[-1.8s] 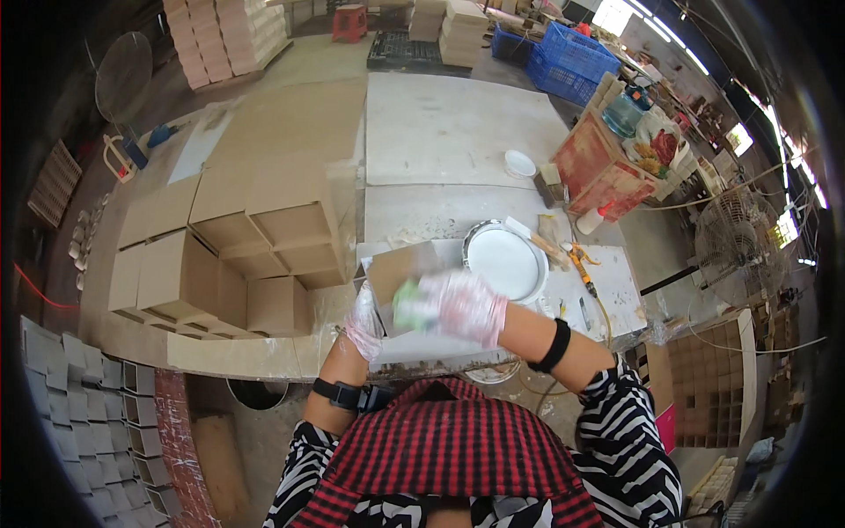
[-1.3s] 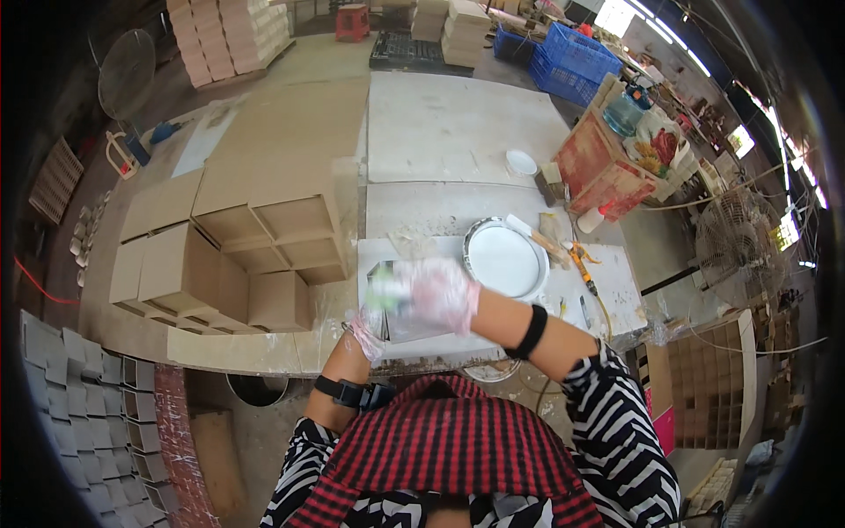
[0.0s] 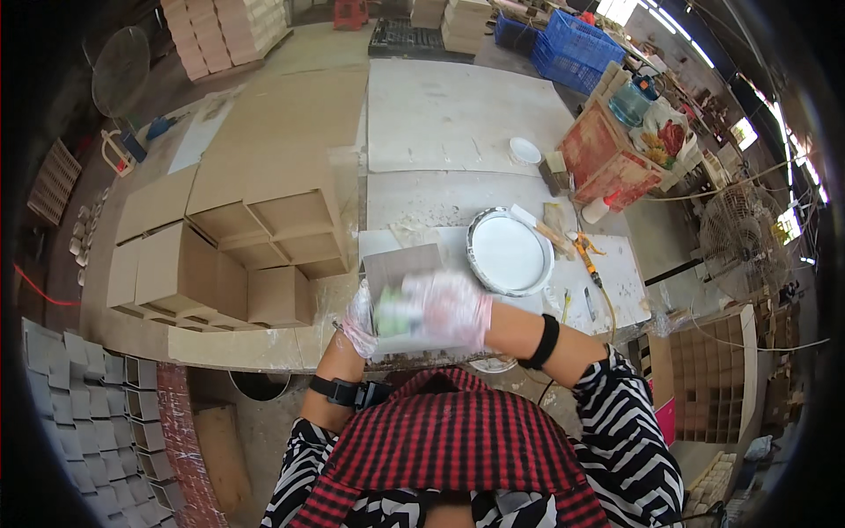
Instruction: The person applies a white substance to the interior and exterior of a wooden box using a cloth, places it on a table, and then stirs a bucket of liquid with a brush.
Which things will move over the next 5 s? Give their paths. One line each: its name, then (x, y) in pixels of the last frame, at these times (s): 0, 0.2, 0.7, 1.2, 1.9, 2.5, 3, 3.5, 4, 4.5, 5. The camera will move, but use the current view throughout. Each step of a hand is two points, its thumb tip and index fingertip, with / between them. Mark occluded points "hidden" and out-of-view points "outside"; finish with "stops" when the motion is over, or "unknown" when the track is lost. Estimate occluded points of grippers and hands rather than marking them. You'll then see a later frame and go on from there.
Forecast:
white-coated wooden box: (403, 280) (414, 300) (400, 268) (395, 255) (399, 262) (417, 284) (419, 284) (425, 296) (410, 283) (401, 292) (405, 291)
green cloth: (395, 312) (444, 223) (455, 248) (423, 263) (456, 247) (434, 263) (396, 318) (396, 246) (447, 277) (513, 262) (510, 268)
left hand: (381, 264)/(413, 263) (386, 277)/(402, 273) (381, 259)/(398, 246) (382, 248)/(407, 236) (371, 249)/(400, 239) (382, 250)/(421, 246) (389, 261)/(423, 262) (387, 266)/(422, 268) (377, 256)/(412, 253) (367, 276)/(391, 268) (372, 276)/(394, 269)
right hand: (410, 318)/(393, 304) (437, 209)/(438, 195) (453, 237)/(454, 225) (427, 280)/(416, 265) (451, 257)/(450, 238) (435, 285)/(421, 271) (413, 333)/(396, 320) (407, 258)/(400, 240) (451, 286)/(449, 273) (510, 263)/(517, 259) (511, 269)/(517, 268)

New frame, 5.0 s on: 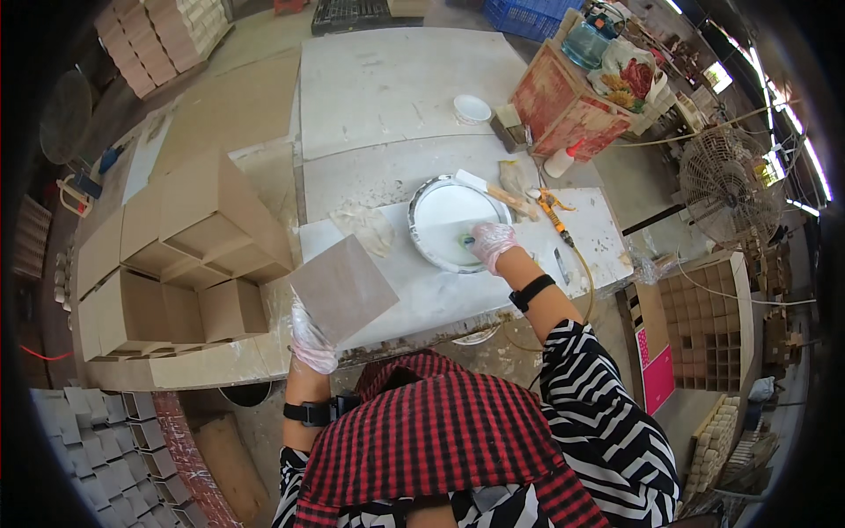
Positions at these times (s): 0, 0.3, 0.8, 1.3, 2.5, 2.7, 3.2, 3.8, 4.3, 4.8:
white-coated wooden box: (343, 289) (343, 286) (354, 275) (367, 280) hidden hidden (356, 263) (345, 260) (329, 264) (352, 265)
green cloth: (467, 240) (476, 237) (502, 233) (390, 236) (331, 267) (335, 270) (388, 203) (366, 206) (348, 252) (381, 214)
left hand: (306, 280)/(329, 267) (305, 276)/(329, 262) (310, 264)/(340, 249) (330, 261)/(353, 249) unknown
right hand: (468, 242)/(476, 240) (476, 237)/(484, 235) (506, 216)/(489, 218) (397, 245)/(384, 231) (354, 274)/(322, 261) (352, 294)/(322, 279) (379, 183)/(380, 172) (366, 218)/(360, 188) (346, 253)/(344, 216) (371, 224)/(360, 190)

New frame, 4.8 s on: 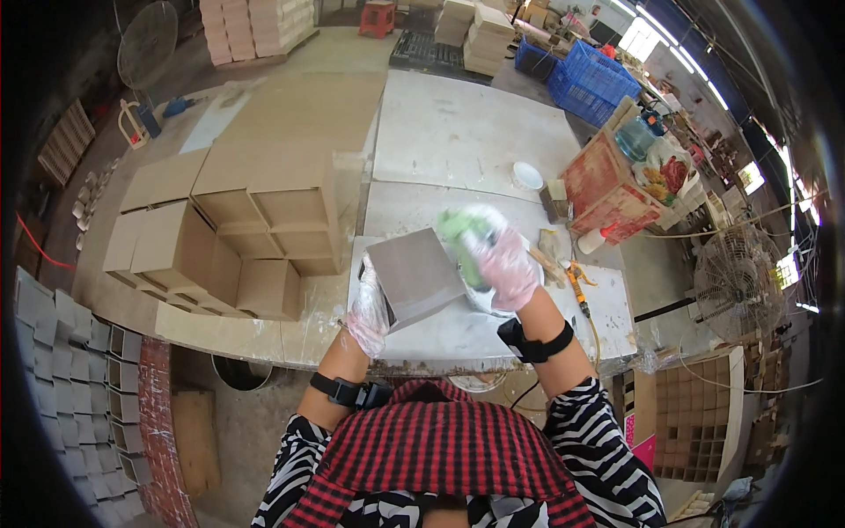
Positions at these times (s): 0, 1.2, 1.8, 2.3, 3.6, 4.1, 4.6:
white-coated wooden box: (413, 277) (426, 313) (417, 301) (411, 292) (422, 298) (429, 312) (420, 298)
green cloth: (462, 238) (388, 297) (436, 216) (456, 255) (395, 324) (426, 248) (453, 270)
left hand: (367, 248)/(410, 245) (409, 274)/(432, 272) unknown
right hand: (453, 243)/(449, 214) (403, 306)/(380, 286) (429, 230)/(429, 213) (453, 235)/(443, 224) (404, 308)/(392, 296) (430, 263)/(425, 246) (449, 256)/(441, 247)

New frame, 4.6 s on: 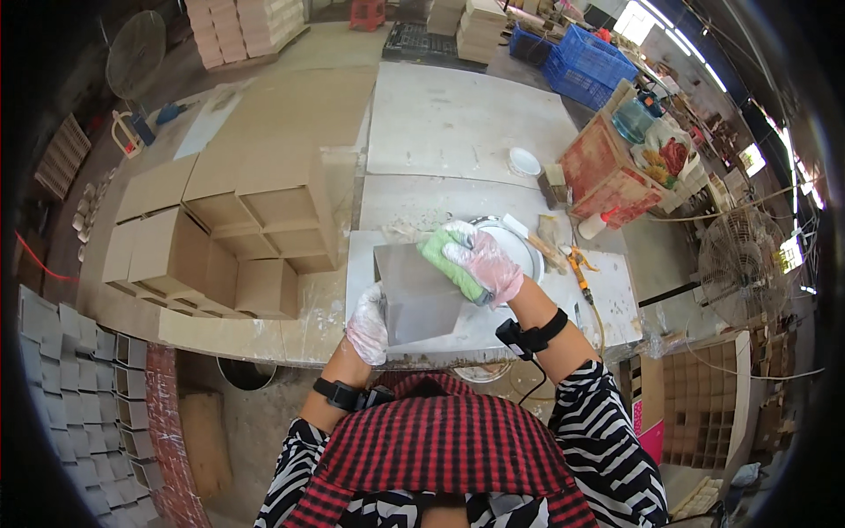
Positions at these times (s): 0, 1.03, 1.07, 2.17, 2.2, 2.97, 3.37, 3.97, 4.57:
white-coated wooden box: (416, 292) (421, 302) (420, 302) (369, 312) (365, 314) (236, 418) (173, 456) (162, 440) (151, 444)
green cloth: (448, 261) (436, 221) (439, 220) (453, 297) (453, 297) (378, 342) (279, 397) (186, 453) (160, 461)
left hand: (384, 272)/(412, 267) (392, 283)/(413, 280) (392, 283)/(412, 282) (371, 322)/(374, 302) (356, 324)/(363, 305) (235, 423)/(229, 402) (180, 458)/(171, 439) (173, 446)/(175, 429) (166, 456)/(162, 441)
right hand: (442, 248)/(434, 239) (431, 234)/(429, 219) (436, 221)/(436, 207) (447, 286)/(452, 279) (448, 287)/(452, 279) (369, 334)/(367, 322) (267, 391)/(264, 380) (191, 448)/(183, 452) (165, 457)/(155, 460)

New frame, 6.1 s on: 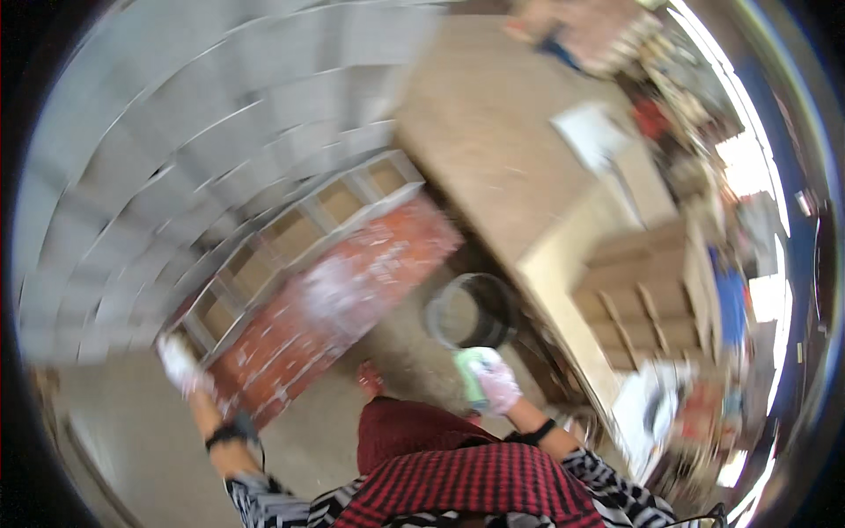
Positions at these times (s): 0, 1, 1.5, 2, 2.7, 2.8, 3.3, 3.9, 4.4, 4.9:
white-coated wooden box: (209, 321) (217, 369) stops
green cloth: (471, 372) (591, 450) (605, 451) (629, 450) (658, 403) (652, 393) (650, 399) (654, 396) (657, 385) (647, 407)
brown wooden box: hidden (642, 341) (625, 338) (635, 375) (600, 395) (606, 395) (600, 392) (609, 392) (598, 388) (596, 388)
left hand: (169, 342)/(167, 332) (652, 364)/(654, 356) (633, 359)/(649, 339) (653, 374)/(649, 361) (623, 369)/(604, 372) (632, 370)/(612, 375) (614, 368)/(594, 365) (609, 375)/(601, 365) (595, 384)/(593, 371) (583, 381)/(583, 366)
right hand: (471, 363)/(468, 357) (599, 446)/(600, 440) (614, 449)/(611, 444) (638, 453)/(634, 440) (658, 405)/(661, 399) (652, 395)/(653, 391) (649, 404)/(651, 400) (653, 400)/(651, 398) (655, 389)/(653, 387) (645, 415)/(645, 407)

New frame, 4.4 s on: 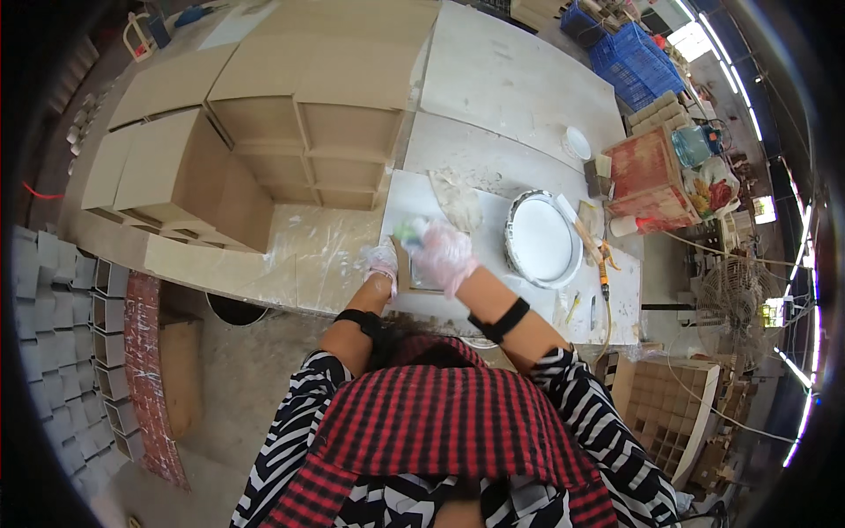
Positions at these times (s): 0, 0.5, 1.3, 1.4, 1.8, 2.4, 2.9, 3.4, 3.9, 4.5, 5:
green cloth: (409, 234) (415, 278) (446, 250) (417, 239) (413, 222) (466, 239) (469, 264) (470, 310) (467, 257) (458, 289) (452, 275)
left hand: (397, 266)/(389, 249) (393, 267)/(385, 250) (396, 249)/(381, 242) (386, 240)/(376, 244) (388, 246)/(378, 244) (380, 243)/(373, 246) (378, 239)/(370, 243) (379, 238)/(369, 242) (381, 253)/(380, 239) (386, 259)/(385, 246) (384, 261)/(382, 246)
right hand: (405, 244)/(410, 238) (420, 295)/(408, 283) (450, 266)/(437, 251) (425, 248)/(412, 235) (420, 227)/(425, 218) (469, 246)/(469, 231) (468, 269)/(466, 259) (468, 312)/(467, 298) (467, 254)/(471, 247) (451, 283)/(468, 289) (448, 277)/(460, 283)

